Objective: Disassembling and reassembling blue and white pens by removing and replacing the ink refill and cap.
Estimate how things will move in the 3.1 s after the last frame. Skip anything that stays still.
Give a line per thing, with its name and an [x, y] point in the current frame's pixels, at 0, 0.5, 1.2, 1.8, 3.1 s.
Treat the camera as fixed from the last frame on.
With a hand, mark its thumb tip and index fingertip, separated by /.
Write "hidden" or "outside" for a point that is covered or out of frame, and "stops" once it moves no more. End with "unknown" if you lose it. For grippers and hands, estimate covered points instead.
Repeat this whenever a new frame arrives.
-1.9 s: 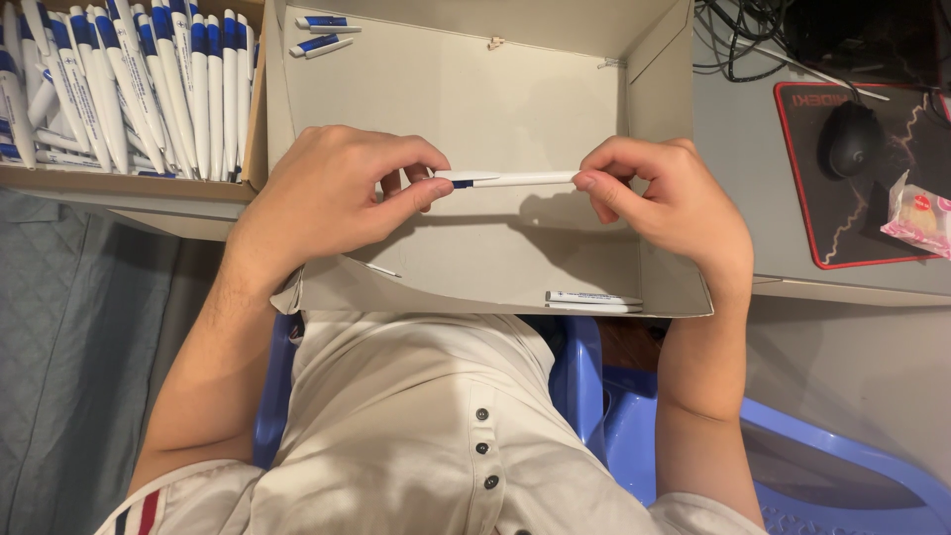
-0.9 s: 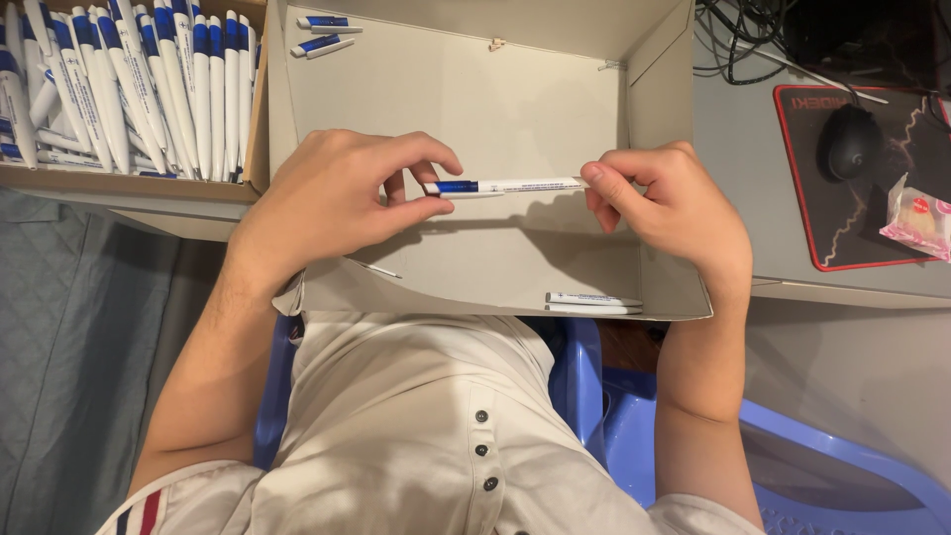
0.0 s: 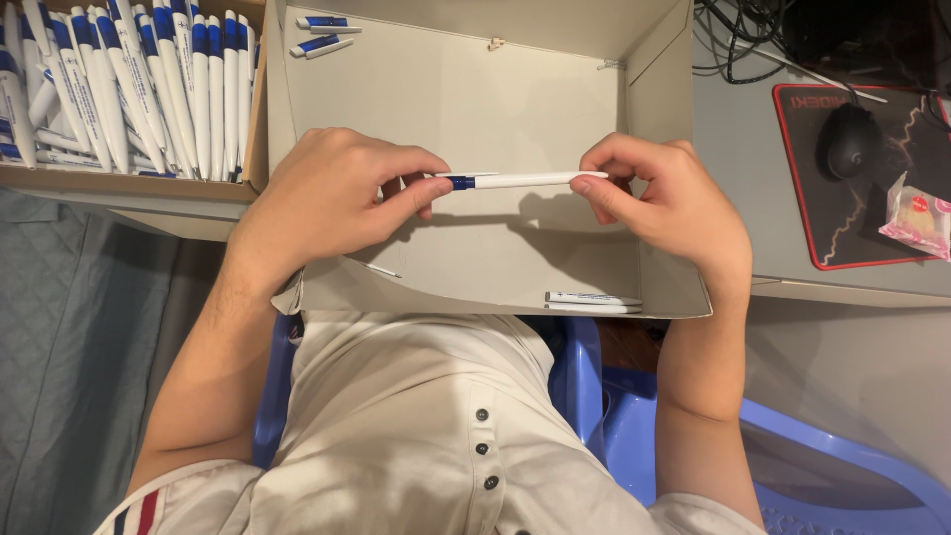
left hand: [440, 181]/[442, 195] [456, 221]/[455, 176] [443, 189]/[440, 190] [445, 202]/[449, 183] [440, 186]/[442, 166]

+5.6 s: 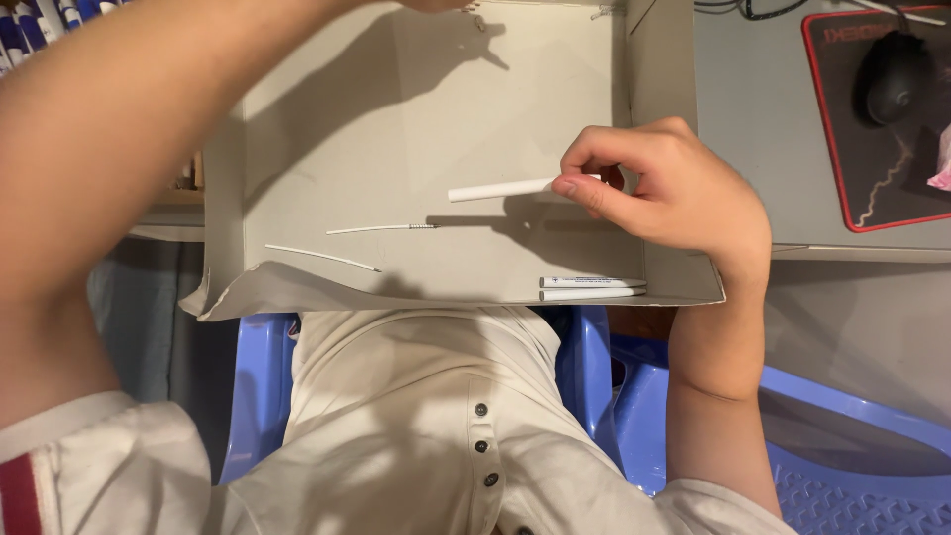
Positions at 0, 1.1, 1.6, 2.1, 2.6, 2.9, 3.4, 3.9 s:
white pen barrel: [514, 187] [518, 186] [521, 181] [543, 159] [553, 176] [571, 197] [574, 260] [578, 270]
thin white ink refill: [380, 227] [380, 227] [380, 227] [380, 227] [395, 228] [399, 230] [415, 199] [436, 196]
small metal spring: [421, 226] [421, 226] [421, 226] [421, 226] [428, 227] [427, 230] [446, 199] [469, 197]
right hand: [568, 177]/[572, 191] [570, 177]/[573, 192] [570, 173]/[580, 188] [563, 163]/[548, 144] [570, 168]/[583, 174] [600, 196]/[601, 192] [593, 259]/[610, 244] [548, 213]/[547, 187]

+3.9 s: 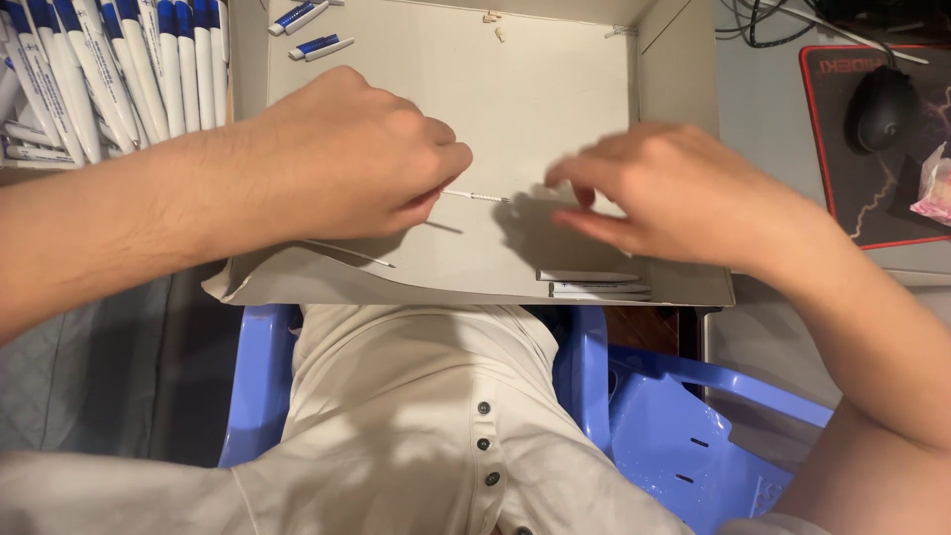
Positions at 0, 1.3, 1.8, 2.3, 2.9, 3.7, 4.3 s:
thin white ink refill: [452, 193] [362, 254] [354, 247] stops
left hand: [428, 179]/[397, 175] [321, 213]/[329, 239] [276, 100]/[251, 93] unknown

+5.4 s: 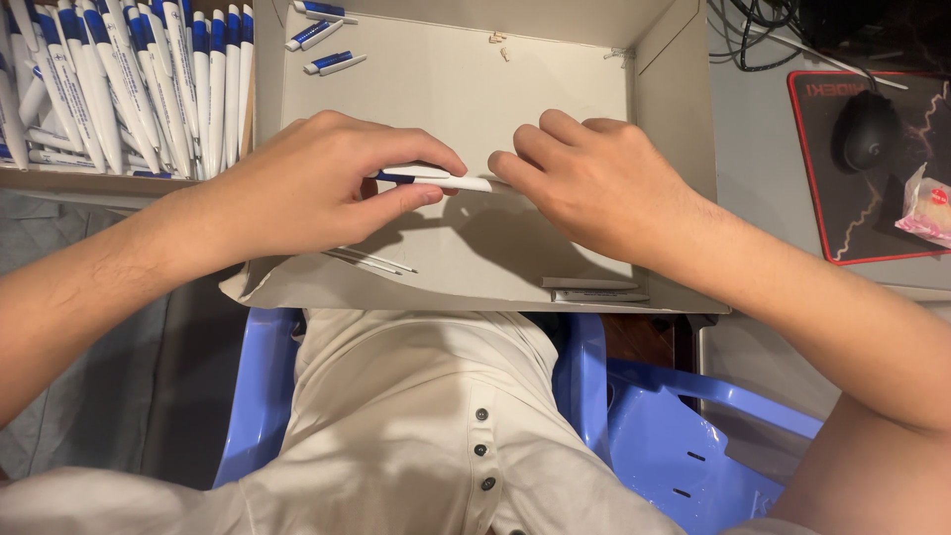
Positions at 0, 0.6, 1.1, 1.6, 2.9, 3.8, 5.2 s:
blue and white pen: [446, 180] [459, 183] [480, 184] [492, 176] [489, 150] [500, 152] [498, 160]
left hand: [439, 195]/[460, 179] [443, 197]/[464, 180] [420, 200]/[437, 174] [413, 183]/[424, 161] [409, 151]/[421, 147] [412, 148]/[422, 165] [391, 158]/[397, 156]
right hand: [568, 162]/[528, 171] [526, 194]/[533, 184] [569, 187]/[576, 194] [573, 180]/[584, 190] [582, 163]/[580, 169] [581, 163]/[577, 161] [571, 172]/[576, 198]

